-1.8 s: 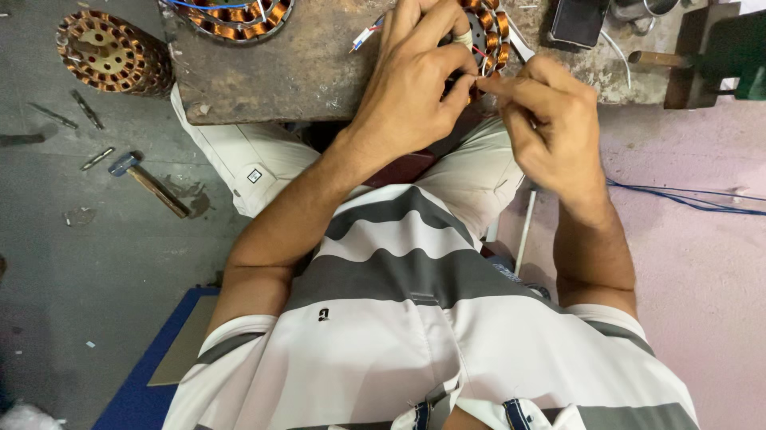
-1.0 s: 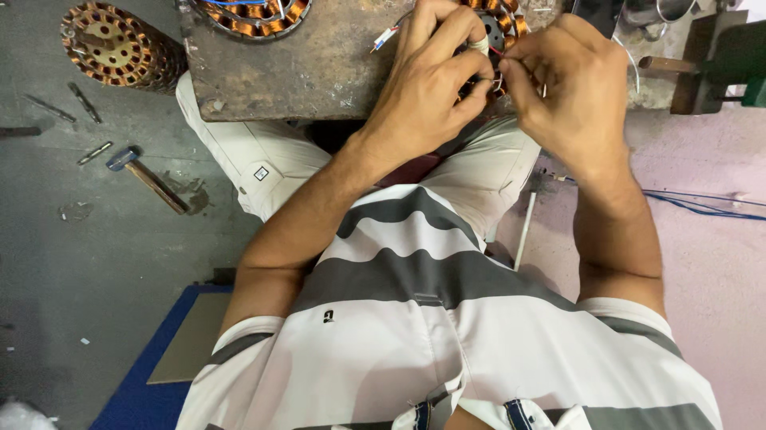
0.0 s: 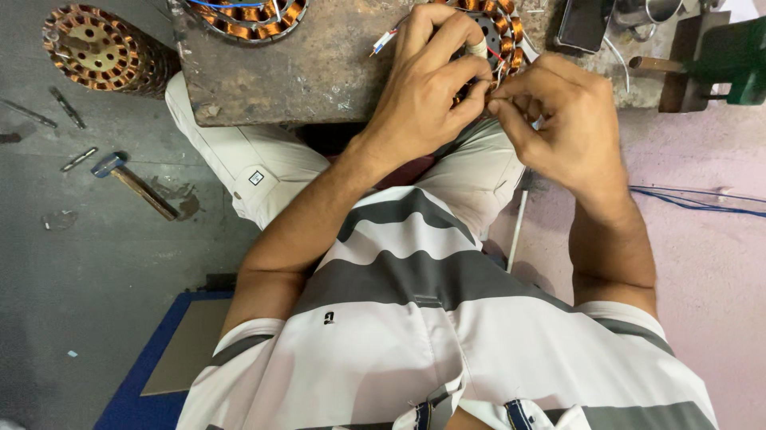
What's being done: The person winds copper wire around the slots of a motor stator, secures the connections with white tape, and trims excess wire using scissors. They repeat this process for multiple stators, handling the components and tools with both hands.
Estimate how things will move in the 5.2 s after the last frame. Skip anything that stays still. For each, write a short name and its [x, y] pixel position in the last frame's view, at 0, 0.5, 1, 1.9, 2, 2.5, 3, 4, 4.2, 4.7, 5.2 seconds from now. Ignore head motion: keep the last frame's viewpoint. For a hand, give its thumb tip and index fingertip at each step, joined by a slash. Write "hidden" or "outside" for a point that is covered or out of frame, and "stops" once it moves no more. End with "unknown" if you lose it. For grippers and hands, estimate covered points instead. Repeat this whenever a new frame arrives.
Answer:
right hand: [502, 103]/[505, 99] [501, 93]/[510, 93] [509, 91]/[515, 87] [515, 71]/[523, 72] [511, 84]/[519, 85] [509, 84]/[520, 86] [510, 74]/[520, 72] [516, 80]/[520, 82] [505, 106]/[514, 105] [509, 94]/[518, 98] [513, 93]/[520, 92]

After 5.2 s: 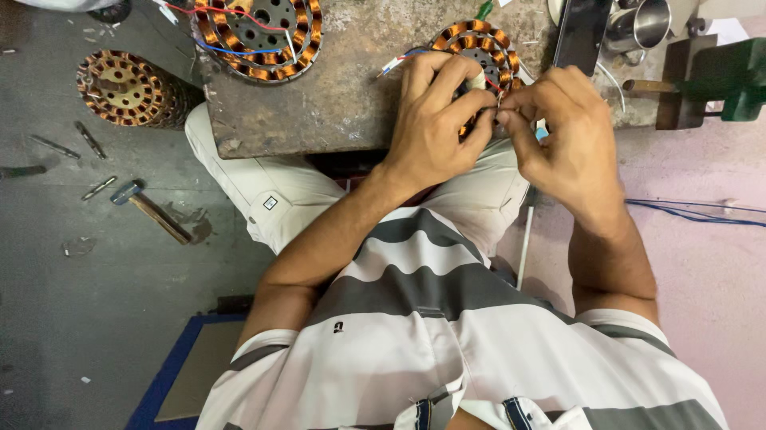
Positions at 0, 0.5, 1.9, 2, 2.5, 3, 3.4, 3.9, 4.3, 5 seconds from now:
blue-handled scissors: [537, 93] [537, 93] [537, 93] [537, 93] [537, 93] [541, 109] [539, 202] [492, 203] [499, 201] [563, 123]
copper-wound stator with red and blue leads: [469, 75] [470, 76] [473, 75] [472, 78] [474, 79] [481, 85] [488, 94] [487, 112] stops
left hand: [487, 115]/[486, 104] [489, 116]/[489, 105] [490, 117]/[492, 103] [491, 116]/[493, 107] [491, 119]/[494, 108] [489, 122]/[493, 109] [492, 118]/[493, 111] [492, 117]/[495, 113] [489, 120]/[493, 115] [479, 129]/[481, 121]
right hand: [507, 117]/[514, 116] [504, 128]/[513, 126] [514, 114]/[518, 116] [510, 97]/[518, 100] [521, 91]/[530, 91] [544, 156]/[563, 130] [560, 243]/[515, 235] [537, 237]/[488, 252] [535, 240]/[494, 253] [547, 153]/[573, 141]

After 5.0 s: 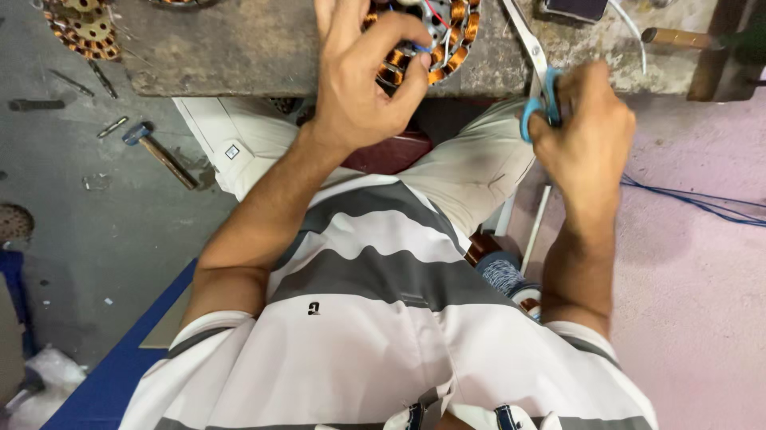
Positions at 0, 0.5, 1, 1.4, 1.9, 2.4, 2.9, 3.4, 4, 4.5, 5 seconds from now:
blue-handled scissors: [537, 57] [502, 31] stops
copper-wound stator with red and blue leads: [421, 30] [408, 2] [406, 5] [405, 3] outside [402, 5] [390, 14] outside outside outside [398, 5]
left hand: [418, 60]/[413, 48] [419, 54]/[416, 40] [420, 60]/[415, 39] [420, 57]/[414, 39] [418, 56]/[416, 37] [413, 58]/[415, 33] [372, 20]/outside outside [412, 77]/[407, 53] [405, 80]/[404, 53] [385, 84]/[395, 50]
right hand: [531, 104]/[564, 88] [449, 58]/[437, 42] [443, 57]/[449, 39] [441, 46]/[449, 40] [456, 60]/[440, 44] [453, 46]/[469, 17] [460, 1]/outside [383, 107]/[366, 88] [442, 70]/[450, 59] [432, 65]/[442, 65] [442, 63]/[453, 60]

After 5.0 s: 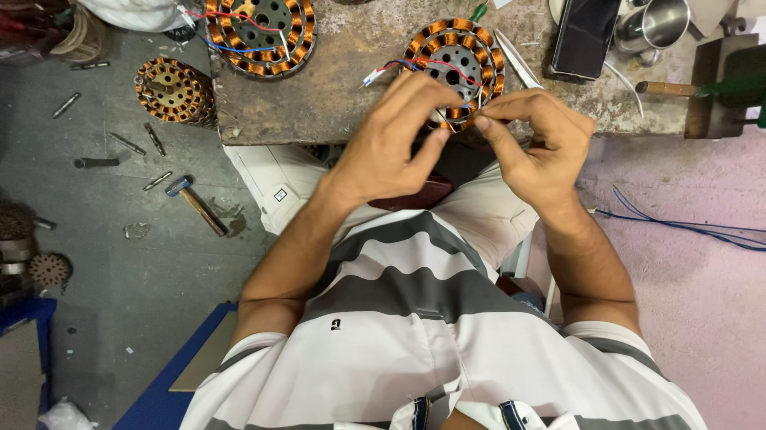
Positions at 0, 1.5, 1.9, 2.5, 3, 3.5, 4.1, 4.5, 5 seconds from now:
left hand: [442, 131]/[452, 107] [458, 124]/[459, 107] [460, 127]/[457, 115] [464, 132]/[461, 120] [462, 129]/[459, 118] [463, 135]/[461, 124] stops
right hand: [485, 115]/[494, 113] [485, 120]/[486, 111] [479, 119]/[482, 114] [480, 119]/[485, 113] [480, 126]/[487, 125] [490, 146]/[477, 132] [482, 138]/[485, 138] [478, 134]/[483, 135] [480, 125]/[484, 129]

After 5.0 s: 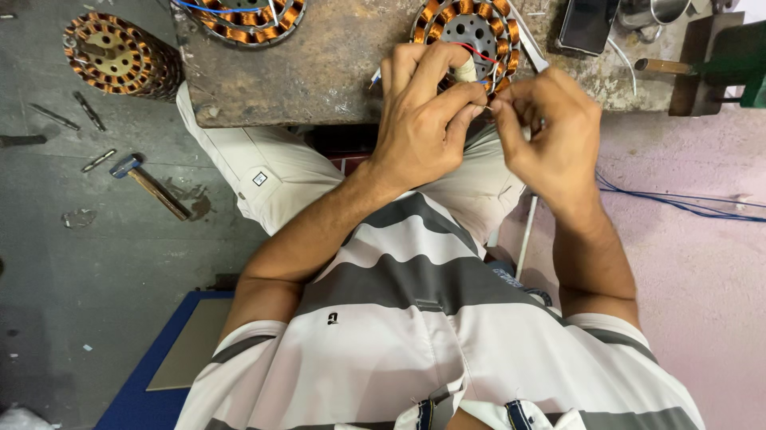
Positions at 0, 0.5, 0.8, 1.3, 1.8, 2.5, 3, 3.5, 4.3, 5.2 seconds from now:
right hand: [498, 102]/[503, 106] [495, 105]/[504, 108] [498, 97]/[508, 100] [504, 102]/[509, 103] [503, 105]/[509, 107] [500, 110]/[506, 112] [496, 120]/[504, 117] stops

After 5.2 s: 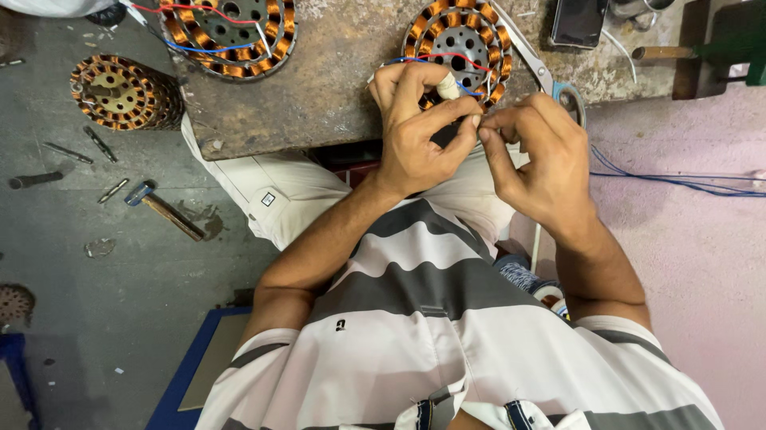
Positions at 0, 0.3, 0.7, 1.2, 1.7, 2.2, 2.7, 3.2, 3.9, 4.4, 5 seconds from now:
blue-handled scissors: [541, 73] [541, 73] [541, 73] [541, 73] [554, 79] [570, 137] [507, 194] [503, 190] [547, 73] stops
copper-wound stator with red and blue leads: [457, 59] [459, 59] [458, 57] [459, 62] [465, 63] [476, 64] [476, 69] [476, 69] [469, 73] stops
left hand: [474, 120]/[476, 109] [472, 124]/[476, 112] [472, 124]/[477, 112] [473, 124]/[477, 111] [478, 119]/[477, 108] [483, 107]/[485, 96] [479, 107]/[478, 97] [477, 107]/[478, 98] [482, 114]/[472, 108] [476, 122]/[471, 111] [476, 125]/[472, 110]
right hand: [488, 128]/[493, 125] [493, 114]/[502, 111] [497, 109]/[504, 105] [496, 104]/[504, 101] [563, 117]/[584, 96] [582, 187]/[549, 174] [564, 239]/[521, 255] [551, 247]/[513, 248] [556, 108]/[557, 95] [495, 115]/[501, 109] [493, 113]/[494, 105]

